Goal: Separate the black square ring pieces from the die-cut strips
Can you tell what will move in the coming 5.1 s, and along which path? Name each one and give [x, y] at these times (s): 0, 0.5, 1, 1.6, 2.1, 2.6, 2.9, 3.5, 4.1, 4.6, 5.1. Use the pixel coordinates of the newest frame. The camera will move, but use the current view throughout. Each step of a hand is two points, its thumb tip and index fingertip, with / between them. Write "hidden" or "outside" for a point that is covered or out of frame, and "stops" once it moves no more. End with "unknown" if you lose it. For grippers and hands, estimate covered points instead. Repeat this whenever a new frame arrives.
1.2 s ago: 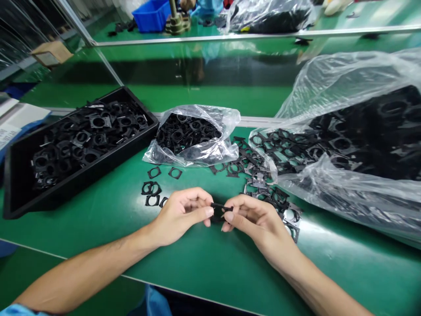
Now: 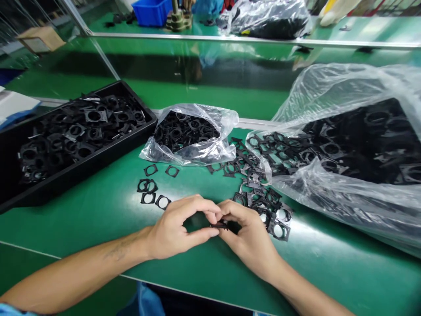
black square ring assembly: [220, 225] [152, 195] [197, 219] [219, 217] [216, 216] [217, 217] [217, 217] hidden hidden hidden hidden
thin black square ring: [172, 171] [172, 171] [172, 171] [172, 171] [172, 171] [172, 171] [172, 171] [172, 171] [172, 171] [172, 174] [179, 175]
left hand: [214, 227]/[219, 214] [166, 191]/[161, 184] [194, 219]/[201, 216] [213, 217]/[215, 217] [206, 213]/[214, 219] [208, 214]/[212, 218] [208, 216]/[212, 219] [134, 124]/[133, 118] [161, 159]/[161, 160] [170, 177]/[174, 173] [197, 177]/[191, 179]

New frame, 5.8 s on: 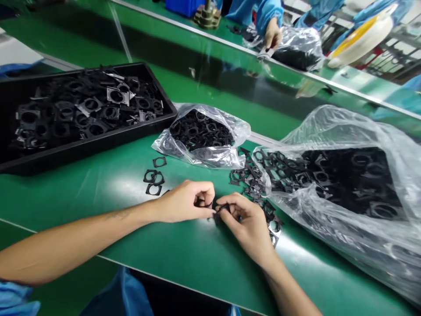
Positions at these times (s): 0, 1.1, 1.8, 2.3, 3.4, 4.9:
thin black square ring: [205, 203] [215, 201] [210, 198] [227, 204] [237, 206] [231, 203]
black plate with round hole: [220, 210] [225, 207] [228, 201] [226, 204] [231, 206] [226, 203]
left hand: [215, 212]/[205, 204] [225, 204]/[219, 209] [224, 200]/[222, 199] [222, 208]/[238, 188] [223, 208]/[229, 205] [218, 201]/[222, 198]
right hand: [222, 207]/[216, 206] [225, 204]/[226, 208] [237, 199]/[233, 206] [229, 205]/[227, 208] [235, 205]/[232, 210] [229, 207]/[228, 211]

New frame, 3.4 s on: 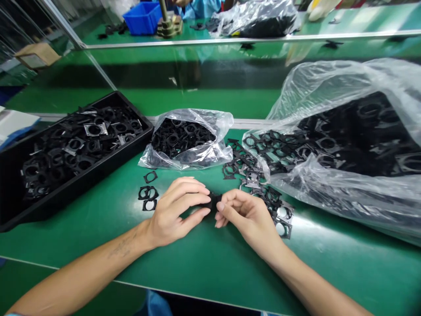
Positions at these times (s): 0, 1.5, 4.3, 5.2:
thin black square ring: [212, 202] [209, 200] [213, 211] [215, 207]
black plate with round hole: [215, 202] [212, 201] [215, 212] [218, 207]
left hand: [208, 206]/[211, 202] [204, 200]/[205, 197] [203, 209]/[201, 203] [208, 212]/[205, 213]
right hand: [214, 201]/[220, 206] [217, 204]/[216, 208] [218, 218]/[216, 221] [218, 208]/[226, 226]

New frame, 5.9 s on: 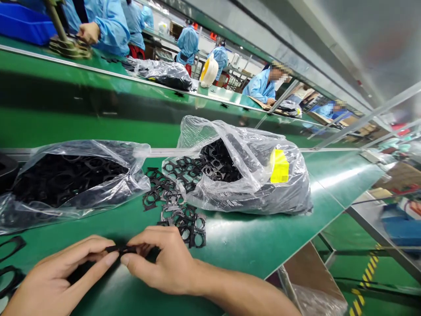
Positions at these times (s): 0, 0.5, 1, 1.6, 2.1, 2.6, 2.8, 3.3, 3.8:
thin black square ring: [120, 252] [119, 251] [119, 235] [118, 238] [116, 240] [115, 240] [117, 239] stops
black plate with round hole: [124, 252] [122, 251] [123, 234] [121, 236] [120, 239] [119, 239] [119, 239] stops
right hand: [121, 259]/[120, 258] [111, 261]/[125, 261] [114, 239]/[122, 247] [106, 239]/[132, 248] [103, 242]/[132, 251] [110, 243]/[117, 254] [115, 237]/[125, 262] [119, 230]/[126, 256] [120, 232]/[127, 257]

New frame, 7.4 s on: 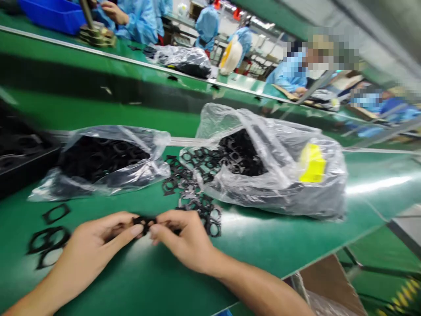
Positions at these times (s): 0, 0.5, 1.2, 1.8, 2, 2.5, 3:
thin black square ring: [144, 225] [143, 218] [139, 216] [141, 222] [139, 221] [140, 228] [140, 222]
black plate with round hole: [146, 225] [145, 217] [141, 215] [143, 221] [141, 220] [142, 228] [141, 222]
left hand: [142, 225]/[142, 226] [139, 218]/[141, 225] [137, 216]/[131, 228] [139, 226]/[139, 229] [138, 224]/[139, 224] [139, 231]/[135, 235] [139, 223]/[139, 221]
right hand: [146, 228]/[150, 236] [146, 220]/[149, 232] [142, 216]/[146, 222] [140, 216]/[146, 229] [137, 216]/[147, 233] [138, 223]/[143, 232] [136, 221]/[143, 219]

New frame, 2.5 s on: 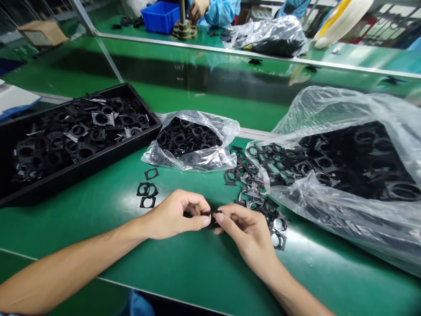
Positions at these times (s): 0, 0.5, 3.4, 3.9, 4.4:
thin black square ring: [213, 218] [214, 212] [215, 224] [224, 227] [216, 223]
black plate with round hole: [214, 218] [215, 212] [216, 225] [225, 228] [217, 224]
left hand: [212, 220]/[207, 221] [213, 212]/[211, 210] unknown
right hand: [214, 212]/[214, 221] [216, 211]/[216, 210] [211, 238]/[211, 218] [224, 235]/[221, 226] [218, 227]/[214, 224]

